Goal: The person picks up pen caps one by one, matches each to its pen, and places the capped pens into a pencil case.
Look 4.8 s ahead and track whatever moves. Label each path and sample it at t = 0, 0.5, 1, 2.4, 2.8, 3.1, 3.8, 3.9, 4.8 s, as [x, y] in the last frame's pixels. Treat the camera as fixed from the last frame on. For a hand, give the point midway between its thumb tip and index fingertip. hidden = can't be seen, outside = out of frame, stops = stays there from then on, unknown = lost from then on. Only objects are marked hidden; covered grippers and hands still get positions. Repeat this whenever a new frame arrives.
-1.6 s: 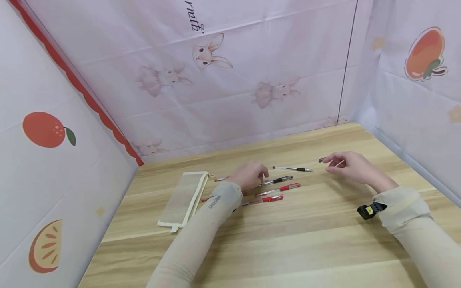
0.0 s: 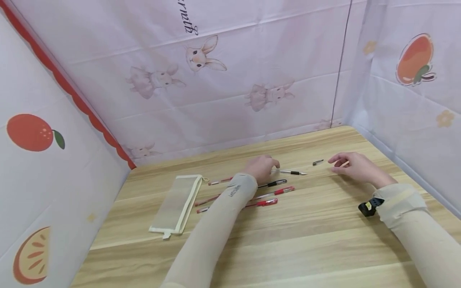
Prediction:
black gel pen: [288, 172] [289, 172] [288, 173] [258, 167] [251, 168] [243, 169] [238, 171] [238, 172] [233, 173]
clear pen cap with black clip: [318, 162] [318, 162] [318, 162] [318, 162] [318, 162] [316, 161] [306, 160] [304, 161] [295, 160]
left hand: [272, 170] [273, 173] [272, 174] [243, 170] [232, 173] [227, 174] [222, 177] [222, 177] [216, 178]
right hand: [327, 166] [328, 166] [327, 165] [321, 163] [315, 162] [312, 161] [301, 162] [301, 162] [293, 160]

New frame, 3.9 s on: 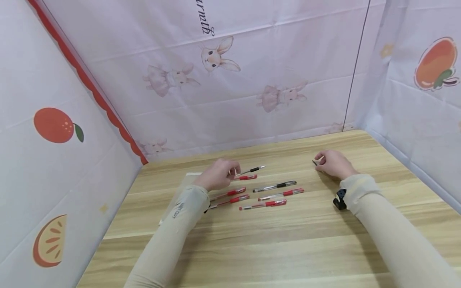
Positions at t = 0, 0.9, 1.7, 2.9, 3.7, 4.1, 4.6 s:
black gel pen: [249, 171] [244, 172] [246, 175] [258, 177] [262, 176] stops
clear pen cap with black clip: [316, 163] [306, 162] [281, 170] [277, 177] stops
left hand: [233, 176] [227, 177] [229, 178] [240, 179] [246, 179] stops
right hand: [312, 164] [304, 162] [283, 172] [273, 178] [276, 175] [277, 174] [280, 174]

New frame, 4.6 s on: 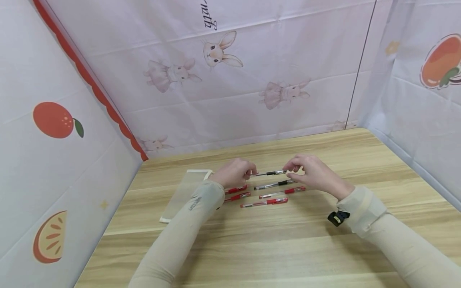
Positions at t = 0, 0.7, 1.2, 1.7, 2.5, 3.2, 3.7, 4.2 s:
left hand: [249, 177] [251, 179] [253, 180] [253, 180] [255, 175] [236, 174] [216, 180] [202, 189]
right hand: [282, 172] [290, 177] [292, 178] [291, 177] [291, 171] [286, 173] [278, 176] [268, 175]

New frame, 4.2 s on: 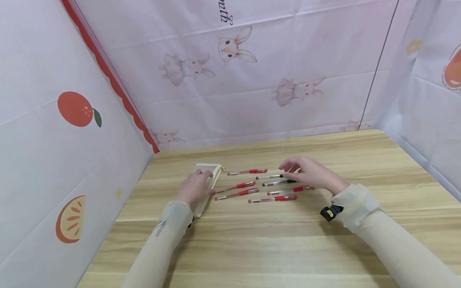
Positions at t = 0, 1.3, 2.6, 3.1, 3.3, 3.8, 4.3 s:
cream mesh pencil case: [204, 188] [196, 186] [190, 182] stops
red gel pen: [247, 172] [247, 172] [230, 165] [228, 159] [227, 159] [211, 161] [197, 167]
left hand: [211, 183] [193, 184] [188, 177] [190, 175] [191, 174] [194, 174] [195, 173]
right hand: [278, 172] [251, 167] [240, 168] [236, 159] [234, 157] [221, 155] [209, 159]

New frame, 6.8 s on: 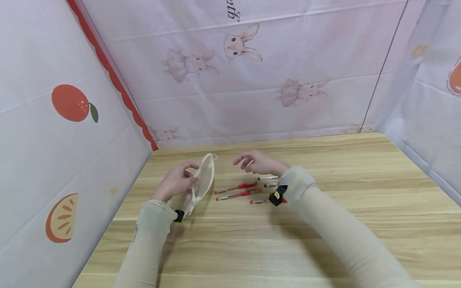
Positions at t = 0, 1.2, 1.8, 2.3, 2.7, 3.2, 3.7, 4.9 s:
black gel pen: [272, 178] [272, 178] [277, 177] [277, 172] [277, 165] [260, 163] [239, 166] [210, 175]
clear pen cap with black clip: hidden hidden hidden hidden hidden [266, 177] [241, 179] [207, 188]
right hand: [237, 168] [271, 176] [272, 177] [272, 170] [269, 162] [252, 155] [236, 157] [210, 165]

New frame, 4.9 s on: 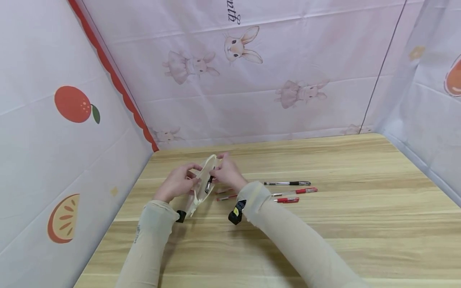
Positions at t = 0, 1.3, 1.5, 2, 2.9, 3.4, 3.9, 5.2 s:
red gel pen: [225, 191] [225, 191] [225, 191] [225, 191] [237, 188] [240, 180] [240, 172] [219, 169]
right hand: [210, 165] [221, 178] [228, 181] [230, 185] [232, 186] [233, 180] [232, 169] [217, 160]

